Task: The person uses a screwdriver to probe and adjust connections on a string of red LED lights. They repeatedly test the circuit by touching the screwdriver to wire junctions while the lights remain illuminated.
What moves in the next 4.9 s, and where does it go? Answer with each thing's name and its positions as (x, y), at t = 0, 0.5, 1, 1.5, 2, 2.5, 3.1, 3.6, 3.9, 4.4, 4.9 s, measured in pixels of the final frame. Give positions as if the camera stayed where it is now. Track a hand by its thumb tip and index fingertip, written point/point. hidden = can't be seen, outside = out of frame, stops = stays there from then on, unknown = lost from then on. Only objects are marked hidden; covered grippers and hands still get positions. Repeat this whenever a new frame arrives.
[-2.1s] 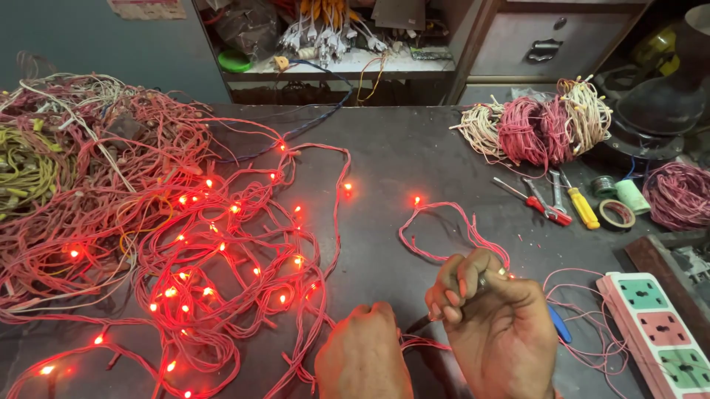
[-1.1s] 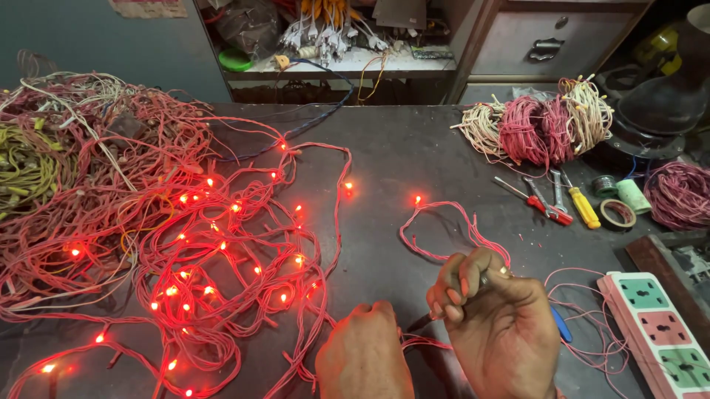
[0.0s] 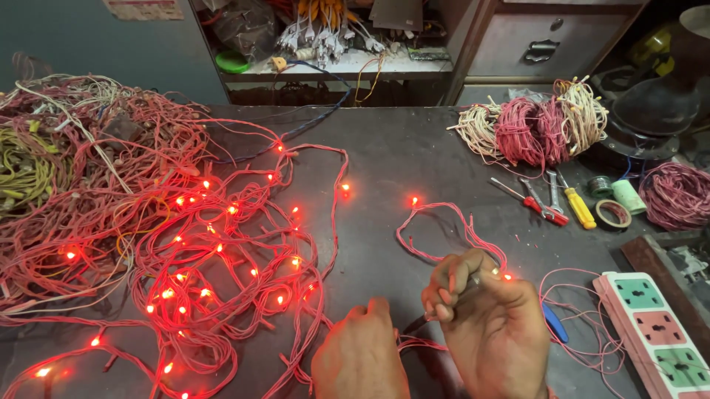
clear-handled tester screwdriver: (444, 304) (434, 295) (435, 297) (452, 303) (456, 304) (476, 300) (448, 300) (448, 299) (452, 297) (437, 302) (434, 302)
string of lit red LED lights: (254, 272) (251, 268) (253, 270) (294, 280) (306, 284) (320, 289) (270, 276) stops
left hand: (386, 338)/(377, 327) (371, 358)/(374, 328) (376, 355)/(379, 330) (396, 351)/(399, 331) (397, 350)/(402, 332) (409, 325)/(406, 319) (384, 298)/(382, 283) (388, 290)/(390, 282) (389, 286)/(383, 276) (157, 272)/(131, 265) unknown
right hand: (497, 277)/(464, 290) (488, 266)/(460, 284) (489, 266)/(460, 284) (493, 282)/(472, 296) (494, 283)/(474, 296) (521, 274)/(500, 284) (414, 305)/(409, 292) (417, 304)/(414, 296) (424, 295)/(421, 287) (409, 302)/(412, 300) (407, 303)/(410, 297)

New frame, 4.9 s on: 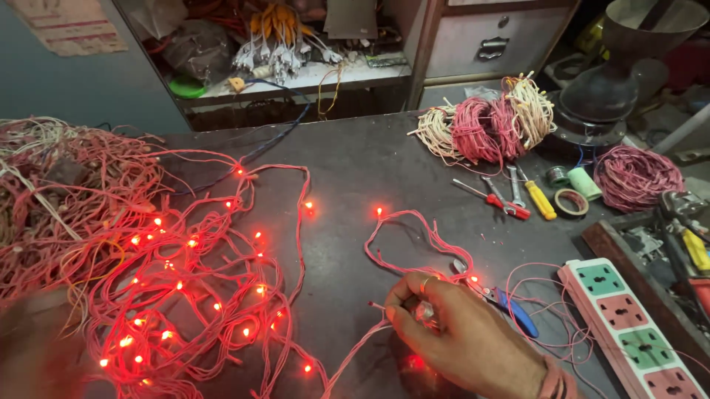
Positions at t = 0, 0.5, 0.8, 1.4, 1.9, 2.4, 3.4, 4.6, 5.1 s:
clear-handled tester screwdriver: (423, 316) (424, 321) (427, 316) (433, 312) (433, 309) (437, 306) (476, 280) (467, 283) (458, 287)
right hand: (391, 320)/(394, 312) (385, 327)/(384, 315) (390, 324)/(389, 319) (394, 321)/(390, 316) (391, 318)/(391, 313) (395, 316)/(396, 313) (560, 233)/(545, 251) (538, 235)/(530, 253) (525, 238)/(509, 253)

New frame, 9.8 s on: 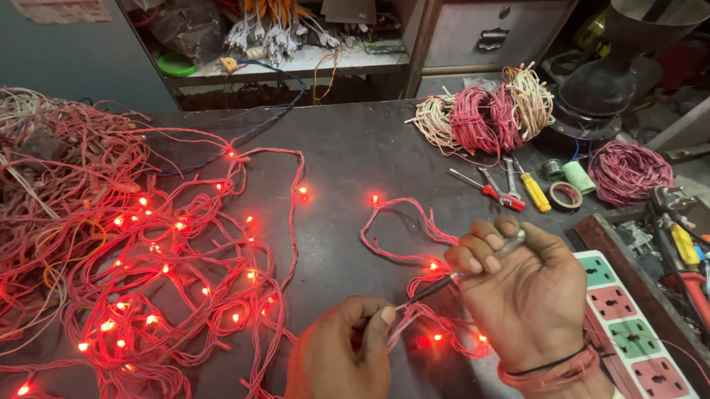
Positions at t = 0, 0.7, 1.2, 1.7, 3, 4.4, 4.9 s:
clear-handled tester screwdriver: (459, 273) (438, 286) (427, 304) (425, 301) (422, 303) (413, 309) (411, 310)
left hand: (387, 310)/(386, 311) (364, 291)/(358, 289) (366, 291)/(360, 297) (363, 287)/(356, 297) (362, 327)/(346, 332) stops
right hand: (526, 225)/(516, 235) (401, 294)/(391, 284) (393, 320)/(384, 316) (389, 311)/(380, 309) (480, 263)/(453, 290) (470, 277)/(442, 300) (468, 276)/(441, 300)

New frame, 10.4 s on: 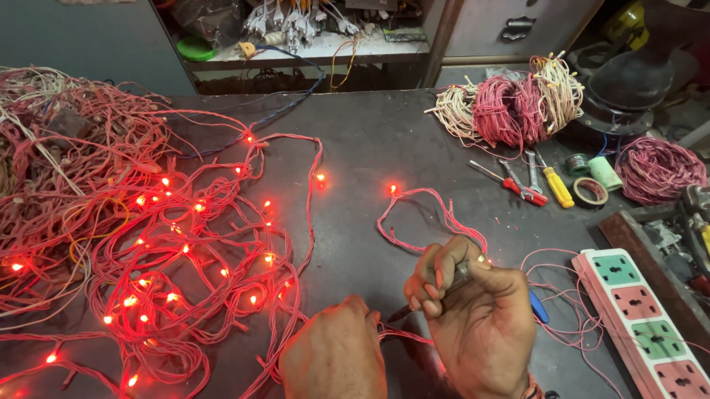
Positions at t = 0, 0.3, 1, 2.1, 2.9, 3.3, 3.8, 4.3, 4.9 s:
clear-handled tester screwdriver: (426, 296) (424, 298) (427, 296) (426, 296) (468, 272) (488, 270) (507, 264) (509, 270) (493, 276)
left hand: (375, 318)/(357, 323) (376, 319)/(358, 323) (375, 320)/(356, 325) (374, 319)/(358, 322) (366, 317)/(347, 315) (318, 305)/(304, 291) (446, 364)/(437, 350) (347, 380)/(346, 362) (422, 361)/(413, 341)
right hand: (486, 263)/(452, 284) (483, 263)/(451, 286) (487, 264)/(454, 285) (484, 264)/(451, 287) (537, 237)/(501, 261) (560, 220)/(524, 258) (593, 212)/(549, 245) (593, 208)/(552, 250) (568, 219)/(530, 257)

